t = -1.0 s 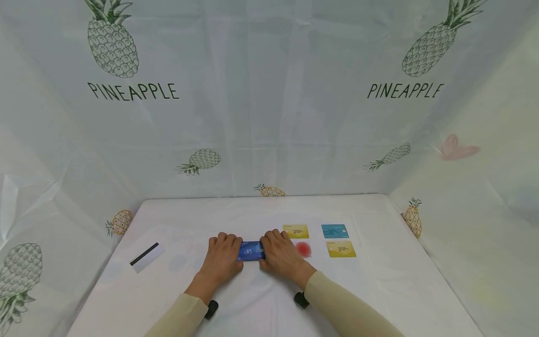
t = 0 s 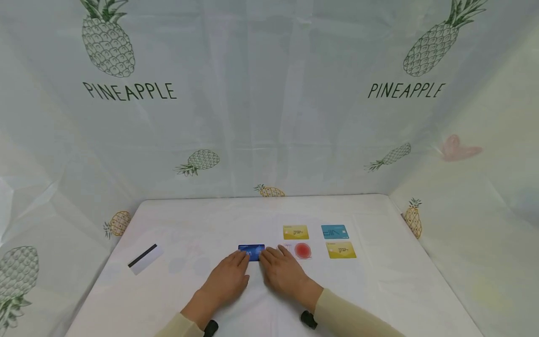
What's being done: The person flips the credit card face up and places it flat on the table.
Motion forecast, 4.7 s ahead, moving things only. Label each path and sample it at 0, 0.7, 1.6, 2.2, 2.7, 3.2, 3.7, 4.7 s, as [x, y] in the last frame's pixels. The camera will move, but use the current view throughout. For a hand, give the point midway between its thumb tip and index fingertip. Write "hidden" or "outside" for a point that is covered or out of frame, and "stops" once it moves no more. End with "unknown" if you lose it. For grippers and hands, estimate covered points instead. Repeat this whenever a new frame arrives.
dark blue credit card: [251, 253] [253, 243] [253, 234] stops
white credit card with black stripe: [146, 259] [146, 259] [146, 259] [146, 259] [146, 259] [146, 259] [145, 260] [187, 257]
left hand: [248, 271] [253, 266] [254, 257] unknown
right hand: [262, 268] [260, 264] [259, 255] stops

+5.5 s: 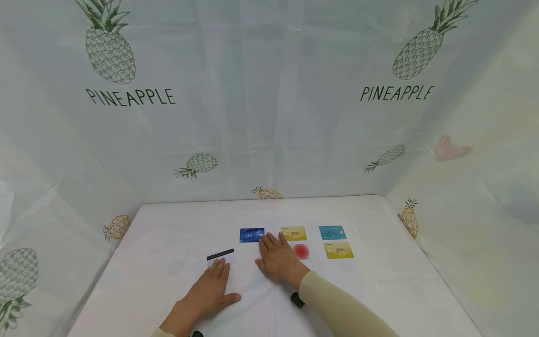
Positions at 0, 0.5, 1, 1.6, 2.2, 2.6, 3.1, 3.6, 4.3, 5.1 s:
white credit card with black stripe: [221, 260] [225, 260] [247, 265] [254, 268] [254, 268] [254, 268] [253, 268] [252, 269] [250, 266] [253, 264]
left hand: [233, 286] [237, 287] [258, 295] [249, 278] [246, 276] [247, 276] [246, 276] [245, 276] [244, 270] [254, 269]
right hand: [257, 255] [257, 255] [260, 265] [263, 271] [263, 272] [263, 272] [262, 273] [261, 273] [259, 270] [253, 271]

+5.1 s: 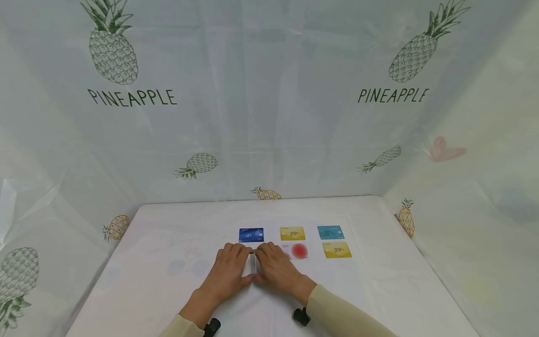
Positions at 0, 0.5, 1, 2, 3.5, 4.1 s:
white credit card with black stripe: [253, 263] [252, 264] [251, 266] [250, 262] [249, 256] [250, 252]
left hand: [253, 269] [246, 270] [245, 271] [240, 267] [250, 282] unknown

